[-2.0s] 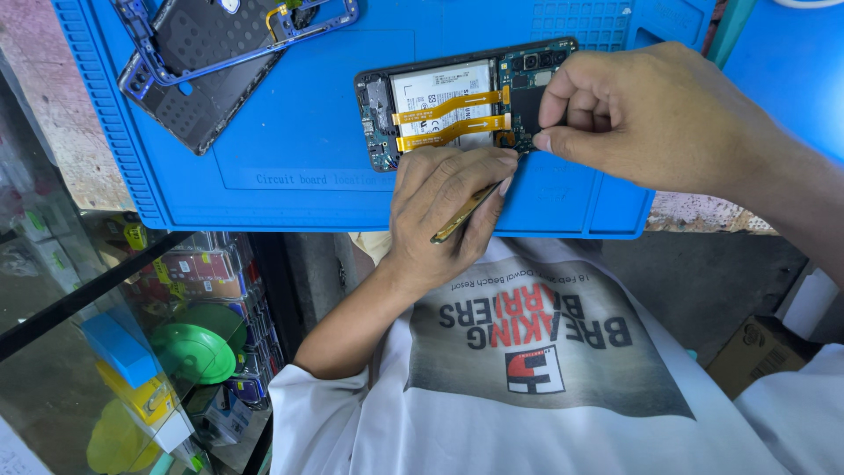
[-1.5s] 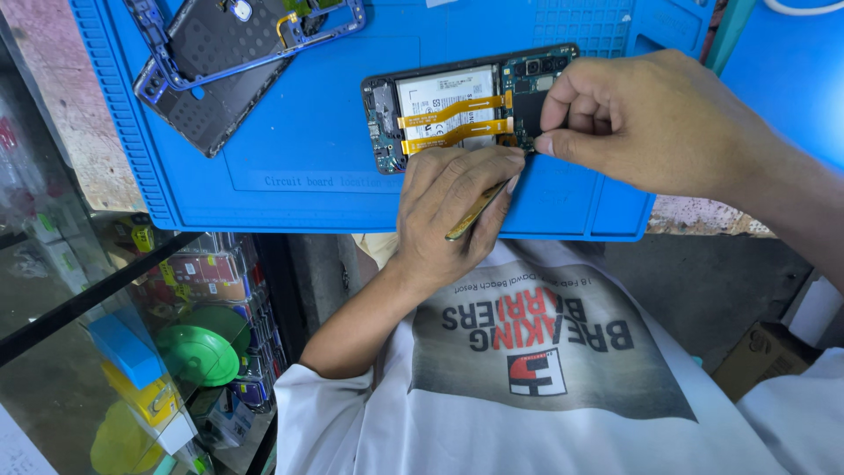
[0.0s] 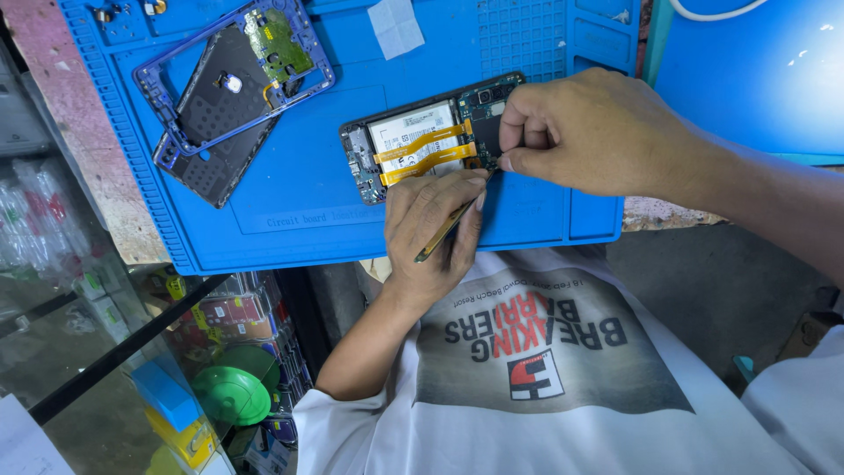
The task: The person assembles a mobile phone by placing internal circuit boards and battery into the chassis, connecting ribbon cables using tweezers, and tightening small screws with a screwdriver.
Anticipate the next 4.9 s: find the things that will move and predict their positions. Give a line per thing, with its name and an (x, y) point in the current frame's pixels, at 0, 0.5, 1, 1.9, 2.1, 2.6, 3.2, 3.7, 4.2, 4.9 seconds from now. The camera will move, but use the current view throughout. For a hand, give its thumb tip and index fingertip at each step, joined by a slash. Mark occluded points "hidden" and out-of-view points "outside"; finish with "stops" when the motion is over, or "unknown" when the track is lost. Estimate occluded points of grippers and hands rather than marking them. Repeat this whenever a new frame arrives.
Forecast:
opened smartphone with exposed battery: (437, 137) (437, 137) (437, 137) (437, 137) (437, 137) (437, 137) (437, 137) (437, 137) (448, 141) (460, 143)
gold tweezers: (448, 226) (454, 225) (429, 223) (445, 236) (440, 235) (443, 237) (442, 237) (402, 268) (366, 122) (666, 190)
left hand: (480, 197)/(478, 187) (482, 198)/(481, 184) (454, 205)/(449, 195) (467, 209)/(466, 195) (467, 205)/(464, 192) (471, 207)/(466, 196) (468, 208)/(464, 196) (436, 232)/(426, 231) (352, 168)/(347, 158) (533, 265)/(548, 187)
right hand: (512, 167)/(521, 147) (516, 166)/(523, 149) (512, 169)/(518, 145) (505, 165)/(519, 141) (505, 167)/(518, 143) (506, 167)/(520, 143) (502, 167)/(523, 146) (506, 169)/(526, 145) (521, 166)/(552, 148) (644, 193)/(622, 195)

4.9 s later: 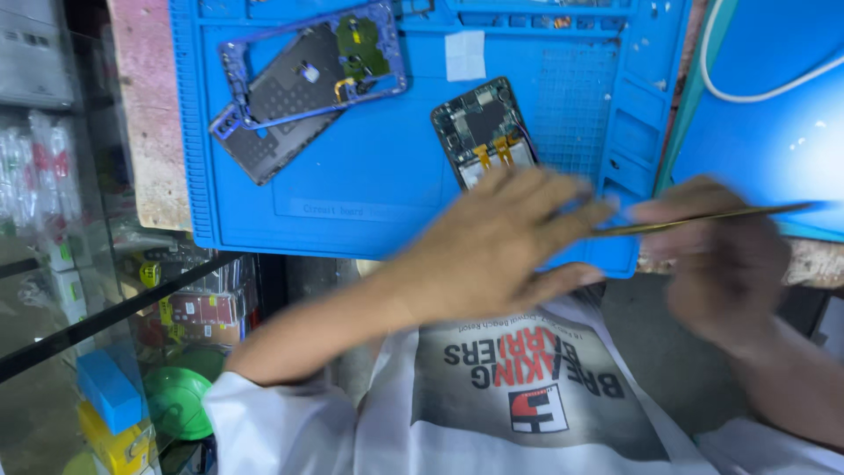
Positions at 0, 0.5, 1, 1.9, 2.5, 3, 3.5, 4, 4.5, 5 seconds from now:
opened smartphone with exposed battery: (496, 158) (490, 173) (476, 186) stops
gold tweezers: (699, 219) (673, 108) (521, 151) (296, 215) (298, 218) (278, 214) (301, 222) (367, 244) stops
left hand: (566, 275)/(595, 203) (453, 207)/(496, 102) (491, 279)/(457, 172) (340, 194)/(335, 182) (343, 197)/(339, 179) (338, 195)/(306, 162) (359, 196)/(345, 184) (412, 219)/(410, 216) stops
right hand: (681, 219)/(654, 220) (624, 124)/(625, 106) (515, 255)/(507, 233) (557, 148)/(565, 136) (563, 146)/(569, 136) (556, 154)/(565, 142) (502, 142)/(504, 126) (445, 155)/(449, 137) (435, 160)/(446, 143) (435, 163)/(447, 142)

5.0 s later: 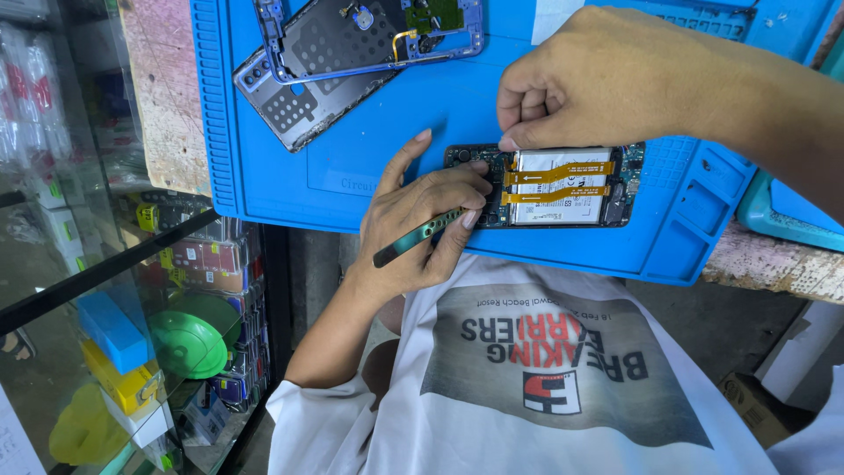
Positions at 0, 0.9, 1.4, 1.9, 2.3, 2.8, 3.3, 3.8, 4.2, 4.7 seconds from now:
gold tweezers: (426, 231) (425, 231) (413, 239) (488, 166) (421, 160) (460, 180) (458, 168) (455, 149) (453, 181) (442, 180)
left hand: (481, 208)/(475, 204) (479, 205)/(477, 202) (474, 205)/(471, 200) (490, 194)/(475, 184) (462, 161)/(464, 135) (497, 175)/(499, 153) (500, 167)/(502, 146) (494, 159)/(496, 145) (499, 180)/(495, 161) (477, 174)/(476, 158)
right hand: (505, 147)/(519, 124) (522, 147)/(525, 127) (578, 143)/(581, 123) (629, 147)/(628, 128) (606, 152)/(605, 128) (616, 153)/(606, 130) (620, 152)/(608, 127) (618, 139)/(608, 119) (544, 145)/(539, 128) (543, 148)/(537, 131)

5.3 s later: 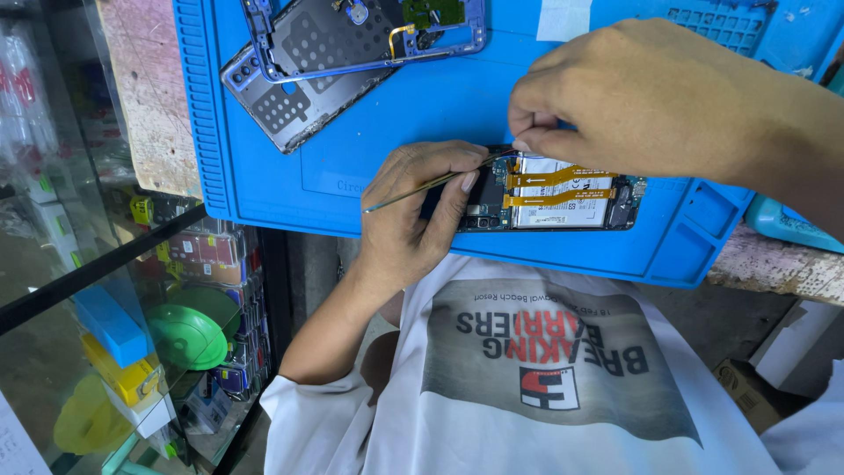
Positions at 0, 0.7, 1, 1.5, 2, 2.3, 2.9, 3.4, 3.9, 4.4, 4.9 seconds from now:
right hand: (531, 148)/(539, 132) (553, 147)/(538, 132) (555, 156)/(538, 138) (547, 146)/(543, 133) (568, 150)/(586, 125) (589, 147)/(602, 123) (641, 148)/(654, 132) (569, 174)/(576, 156) (538, 151)/(549, 137) (532, 147)/(548, 131) (530, 143)/(549, 124)

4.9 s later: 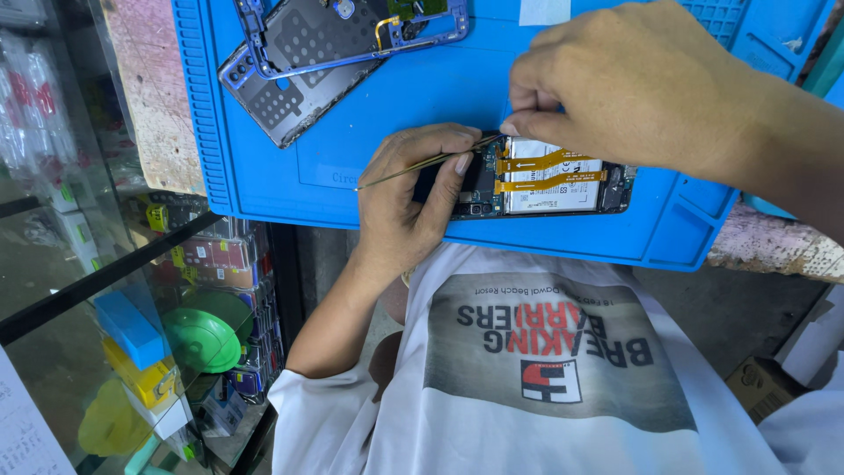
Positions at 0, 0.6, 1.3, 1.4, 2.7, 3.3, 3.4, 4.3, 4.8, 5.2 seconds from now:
opened smartphone with exposed battery: (535, 174) (535, 174) (535, 174) (535, 174) (535, 174) (535, 174) (535, 174) (529, 155) (536, 148) (536, 152)
gold tweezers: (427, 162) (420, 162) (415, 160) (412, 156) (419, 161) (638, 294) (684, 297) (730, 206) (711, 123) (711, 117)
left hand: (467, 158)/(461, 141) (461, 155)/(456, 141) (460, 151)/(452, 137) (458, 150)/(451, 138) (461, 152)/(455, 139) (567, 290)/(601, 261) (604, 308)/(634, 269) (575, 212)/(596, 124) (582, 198)/(625, 109) (580, 205)/(618, 111)
right hand: (520, 129)/(539, 109) (567, 128)/(585, 92) (641, 123)/(655, 96) (642, 132)/(649, 109) (625, 141)/(644, 128) (590, 327)/(620, 254) (649, 303)/(644, 267) (724, 237)/(752, 211) (689, 143)/(720, 118) (682, 132)/(721, 116)

